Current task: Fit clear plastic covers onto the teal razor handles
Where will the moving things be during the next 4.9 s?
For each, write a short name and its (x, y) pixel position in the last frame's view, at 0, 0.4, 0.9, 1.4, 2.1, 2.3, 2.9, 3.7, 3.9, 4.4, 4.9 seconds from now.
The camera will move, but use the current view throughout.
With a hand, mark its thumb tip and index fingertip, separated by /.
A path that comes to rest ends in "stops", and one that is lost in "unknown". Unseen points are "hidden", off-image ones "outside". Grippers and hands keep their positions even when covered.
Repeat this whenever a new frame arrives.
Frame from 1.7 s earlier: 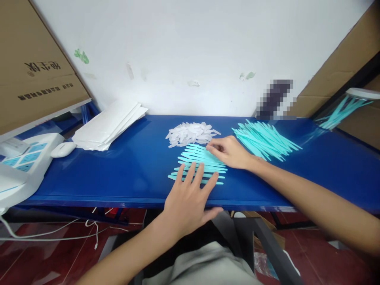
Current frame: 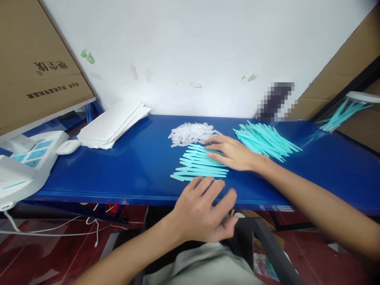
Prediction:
teal razor handle: hidden hidden (202, 149) (203, 148) (204, 146) (204, 146) (209, 133) (210, 134) (210, 134) (211, 135) (207, 140)
clear plastic cover: hidden hidden hidden hidden hidden (186, 140) (189, 132) (194, 134) (195, 134) (195, 135) (200, 140)
left hand: (230, 209)/(230, 191) (178, 132)/(168, 136) (181, 135)/(181, 136) (184, 144)/(184, 145) (180, 143)/(189, 141) (180, 140)/(185, 143) (189, 129)/(187, 129) (195, 136)/(193, 133) (195, 136)/(193, 133) (195, 136)/(194, 133) (200, 141)/(200, 140)
right hand: (208, 154)/(203, 150) (211, 151)/(207, 148) (211, 152)/(208, 152) (212, 148)/(210, 151) (215, 145)/(205, 145) (214, 145)/(206, 146) (218, 136)/(211, 137) (221, 134)/(212, 135) (221, 134)/(213, 135) (222, 134)/(215, 136) (215, 140)/(208, 141)

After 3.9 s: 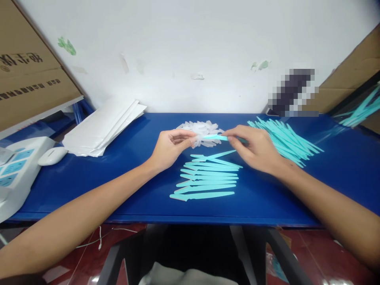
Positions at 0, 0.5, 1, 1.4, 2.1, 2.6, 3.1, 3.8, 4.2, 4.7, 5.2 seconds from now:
teal razor handle: (217, 138) (218, 139) (214, 146) (223, 148) (221, 148) stops
teal razor handle: hidden hidden hidden (218, 156) (218, 156) (215, 156) (215, 157) (223, 149) (221, 152) (216, 152) (215, 153)
clear plastic cover: (199, 139) (199, 139) (205, 146) (209, 148) (208, 147) (208, 147) (208, 147) hidden hidden hidden hidden
clear plastic cover: hidden hidden hidden hidden (193, 153) (194, 148) (194, 146) (197, 152) (196, 152) (199, 152) (201, 150)
left hand: (198, 141)/(197, 137) (199, 141)/(197, 137) (205, 147)/(204, 145) (188, 146)/(199, 144) (191, 152)/(192, 154) (191, 150)/(188, 149) (190, 146)/(190, 147) (194, 151)/(195, 153) (193, 151)/(195, 153) (195, 150)/(197, 150) (189, 147)/(197, 142)
right hand: (230, 137)/(220, 138) (231, 137)/(222, 139) (223, 145)/(214, 146) (225, 154)/(222, 151) (228, 149)/(229, 150) (225, 160)/(231, 160) (227, 161)/(232, 161) (235, 152)/(240, 155) (235, 155)/(237, 157) (228, 153)/(229, 155) (223, 164)/(222, 165)

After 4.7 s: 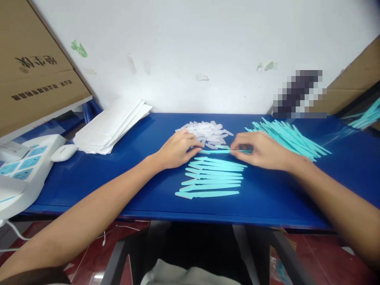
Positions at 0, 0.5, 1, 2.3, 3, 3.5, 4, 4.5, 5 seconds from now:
teal razor handle: hidden hidden hidden (216, 164) (216, 164) (216, 164) (216, 164) (214, 161) (221, 153)
clear plastic cover: hidden (203, 143) (203, 144) (201, 154) (201, 152) (206, 155) stops
clear plastic cover: hidden hidden hidden hidden hidden hidden (183, 152) (189, 154) (194, 152)
left hand: (200, 149)/(202, 150) (194, 147)/(201, 142) (192, 149)/(205, 143) (200, 155)/(200, 156) (199, 152)/(199, 155) (204, 154)/(204, 157) (180, 147)/(186, 146) (186, 154)/(190, 154) (189, 152)/(191, 152)
right hand: (232, 153)/(233, 155) (228, 163)/(227, 165) (233, 160)/(231, 161) (234, 158)/(236, 162) (232, 156)/(237, 161) (226, 155)/(226, 158) (228, 158)/(228, 159) (230, 162)/(228, 166) (235, 157)/(235, 161)

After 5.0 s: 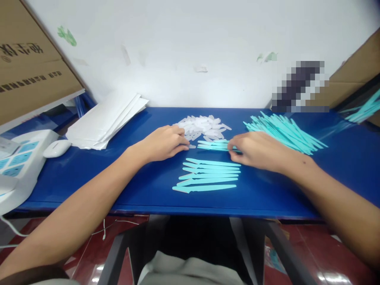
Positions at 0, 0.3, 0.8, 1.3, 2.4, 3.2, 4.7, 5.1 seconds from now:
teal razor handle: (218, 147) (224, 137) (218, 150) (217, 151) stops
teal razor handle: (213, 162) (213, 162) (213, 162) (213, 162) (210, 162) (220, 147) (212, 158) (215, 159)
clear plastic cover: (192, 146) (194, 148) (195, 149) (201, 152) (204, 153) (204, 153) hidden hidden
clear plastic cover: hidden hidden hidden hidden (193, 140) (195, 153) (200, 156) (201, 156)
left hand: (186, 147)/(188, 146) (189, 148)/(188, 150) (192, 151)/(189, 152) (199, 153)/(196, 154) (191, 144)/(188, 141) (188, 153)/(189, 157) (198, 149)/(198, 150) (188, 145)/(197, 144)
right hand: (233, 151)/(233, 156) (238, 144)/(237, 147) (233, 153)/(237, 157) (226, 153)/(226, 157) (221, 164)/(218, 165) (237, 157)/(238, 158) (227, 159)/(228, 160) (224, 169)/(222, 169)

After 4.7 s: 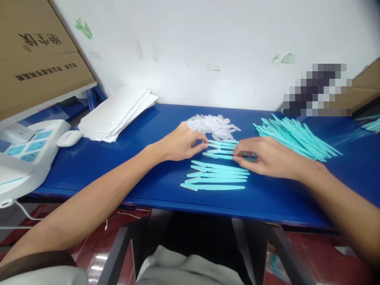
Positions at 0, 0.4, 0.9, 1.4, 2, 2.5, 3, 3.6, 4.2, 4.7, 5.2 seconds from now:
teal razor handle: (219, 166) (217, 165) (229, 161) (233, 157) (229, 161) stops
teal razor handle: hidden hidden (220, 171) (220, 171) (220, 171) (220, 171) (220, 171) (220, 171) (220, 171) (217, 169) (225, 165)
clear plastic cover: (206, 143) (204, 143) (202, 145) (196, 153) (203, 158) (202, 158) (203, 158) (211, 158) stops
left hand: (207, 147)/(206, 148) (196, 143)/(205, 143) (194, 141)/(204, 141) (192, 154)/(190, 157) (198, 160)/(196, 163) (197, 159)/(196, 163) (198, 159)/(196, 162) (209, 158)/(205, 160) (200, 139)/(209, 139) (195, 140)/(198, 141) (196, 139)/(194, 139)
right hand: (236, 159)/(237, 160) (233, 169)/(230, 169) (249, 167)/(250, 171) (252, 166)/(254, 168) (250, 168)/(251, 169) (250, 166)/(250, 166) (252, 165)/(252, 165) (244, 153)/(243, 154) (238, 147)/(237, 148) (229, 172)/(226, 170) (239, 169)/(241, 170)

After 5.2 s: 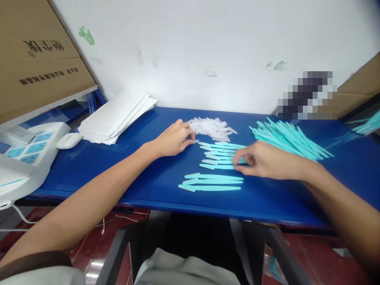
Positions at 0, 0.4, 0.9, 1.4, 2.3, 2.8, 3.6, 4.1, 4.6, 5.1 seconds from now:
teal razor handle: (222, 166) (232, 145) (229, 151) (226, 150) (223, 148) (224, 148) hidden hidden hidden hidden
teal razor handle: (214, 177) (214, 177) (214, 177) (214, 177) (214, 177) (214, 173) (227, 165) (230, 155) (229, 132) (226, 135)
clear plastic cover: (195, 142) (200, 147) (201, 151) (200, 151) (205, 146) (205, 147) hidden hidden hidden hidden
clear plastic cover: hidden hidden hidden hidden hidden (189, 145) (192, 153) (189, 139) (196, 132) (201, 136)
left hand: (194, 141)/(192, 142) (201, 150)/(195, 150) (197, 153)/(201, 154) (196, 152)/(193, 155) (197, 143)/(197, 142) (188, 145)/(187, 147) (185, 154)/(195, 155) (191, 139)/(196, 138) (194, 135)/(192, 130) (200, 139)/(198, 137)
right hand: (235, 170)/(237, 171) (245, 157)/(248, 159) (244, 156)/(245, 157) (242, 153)/(238, 154) (235, 150)/(234, 151) (231, 176)/(232, 177) (246, 170)/(249, 172) (247, 160)/(247, 161) (247, 133)/(236, 132) (243, 134)/(235, 135)

